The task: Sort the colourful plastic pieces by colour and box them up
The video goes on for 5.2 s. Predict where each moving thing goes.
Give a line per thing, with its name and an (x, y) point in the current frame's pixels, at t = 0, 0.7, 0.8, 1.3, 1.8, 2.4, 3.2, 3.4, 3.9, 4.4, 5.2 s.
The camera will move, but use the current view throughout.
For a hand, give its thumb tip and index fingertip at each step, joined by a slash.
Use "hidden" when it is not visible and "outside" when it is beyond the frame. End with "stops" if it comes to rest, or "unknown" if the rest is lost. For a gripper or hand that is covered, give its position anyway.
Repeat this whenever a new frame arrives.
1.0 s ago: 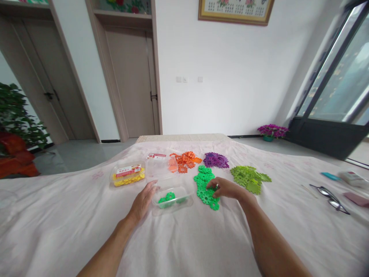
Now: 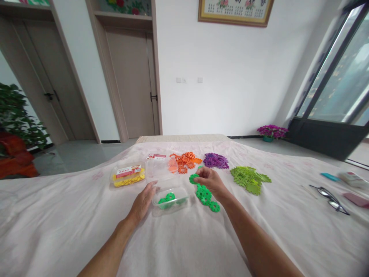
green plastic gear piece: hidden (207, 197) (207, 196) (206, 192) (186, 182) hidden hidden hidden hidden hidden hidden
green plastic gear piece: (214, 206) (214, 206) (214, 206) (214, 206) (214, 206) (215, 205) (204, 193) (203, 194) hidden hidden hidden
green plastic gear piece: hidden hidden hidden hidden hidden hidden hidden hidden (204, 189) (205, 187) (200, 178)
right hand: (194, 179)/(197, 176) (206, 202)/(206, 190) (206, 202)/(206, 191) (206, 194)/(206, 191) (192, 181)/(191, 176) (217, 209)/(210, 199) (206, 204)/(201, 193) (205, 202)/(204, 194) (207, 194)/(203, 185) (206, 194)/(206, 186) (200, 181)/(202, 181)

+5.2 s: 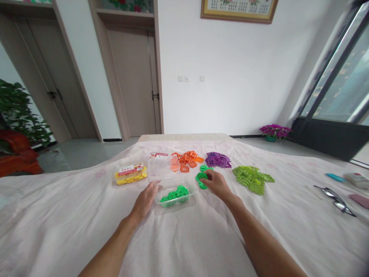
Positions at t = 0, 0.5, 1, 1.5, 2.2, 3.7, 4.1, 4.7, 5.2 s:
green plastic gear piece: hidden hidden hidden hidden hidden (205, 182) (201, 174) hidden hidden
right hand: (202, 180)/(204, 180) (199, 179)/(197, 179) (218, 188)/(220, 187) (214, 190)/(217, 187) (195, 179)/(194, 175) (205, 186)/(203, 181) (200, 176)/(199, 174) (208, 182)/(206, 173) (208, 184)/(207, 179)

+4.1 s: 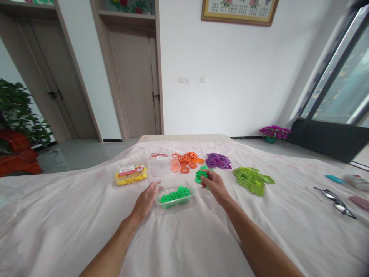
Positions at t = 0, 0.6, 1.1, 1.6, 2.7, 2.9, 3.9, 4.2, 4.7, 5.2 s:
green plastic gear piece: hidden hidden hidden hidden hidden hidden (207, 182) (206, 181) (210, 180) (196, 174)
right hand: (200, 177)/(199, 175) (208, 183)/(206, 174) (208, 185)/(207, 180) (212, 184)/(210, 181) (214, 179)/(208, 173) (205, 177)/(201, 170) (206, 185)/(207, 179) (206, 183)/(208, 182) (213, 177)/(212, 181) (200, 175)/(197, 175)

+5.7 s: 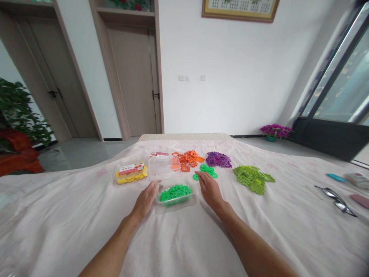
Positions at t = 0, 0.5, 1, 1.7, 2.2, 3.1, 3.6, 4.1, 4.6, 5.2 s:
green plastic gear piece: (196, 177) (196, 177) (195, 178) (194, 175) (190, 167) hidden hidden hidden hidden hidden
green plastic gear piece: hidden hidden hidden hidden hidden hidden (205, 174) (199, 174) (199, 168) hidden
right hand: (199, 178)/(194, 173) (198, 183)/(198, 175) (196, 182)/(195, 178) (199, 178)/(196, 177) (194, 172)/(188, 166) (208, 174)/(210, 165) (204, 175)/(203, 171) (200, 177)/(198, 173) (201, 170)/(198, 170) (198, 169)/(193, 168)

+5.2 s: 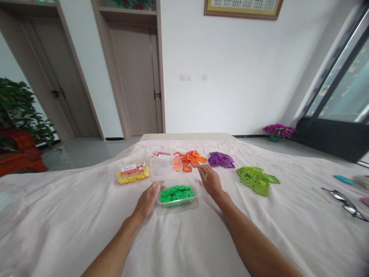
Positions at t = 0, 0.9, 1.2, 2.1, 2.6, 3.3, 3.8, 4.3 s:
green plastic gear piece: hidden hidden hidden hidden (213, 178) (209, 179) (205, 171) hidden
right hand: (200, 170)/(196, 168) (209, 179)/(208, 172) (209, 179)/(207, 172) (205, 170)/(201, 166) (214, 181)/(216, 177) (211, 176)/(210, 174) (205, 170)/(202, 168) (206, 173)/(205, 173)

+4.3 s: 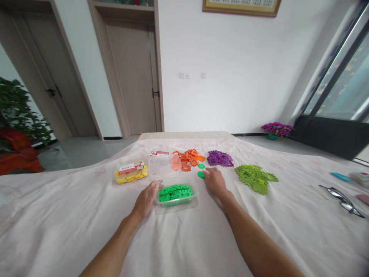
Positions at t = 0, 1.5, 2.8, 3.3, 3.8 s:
green plastic gear piece: (201, 175) (202, 166) hidden hidden hidden
left hand: (158, 185)/(163, 181) (158, 184)/(163, 181) (149, 175)/(151, 173) (151, 178)/(147, 175) (145, 175)/(143, 174)
right hand: (205, 172)/(204, 172) (199, 169)/(202, 167) (200, 177)/(196, 175) stops

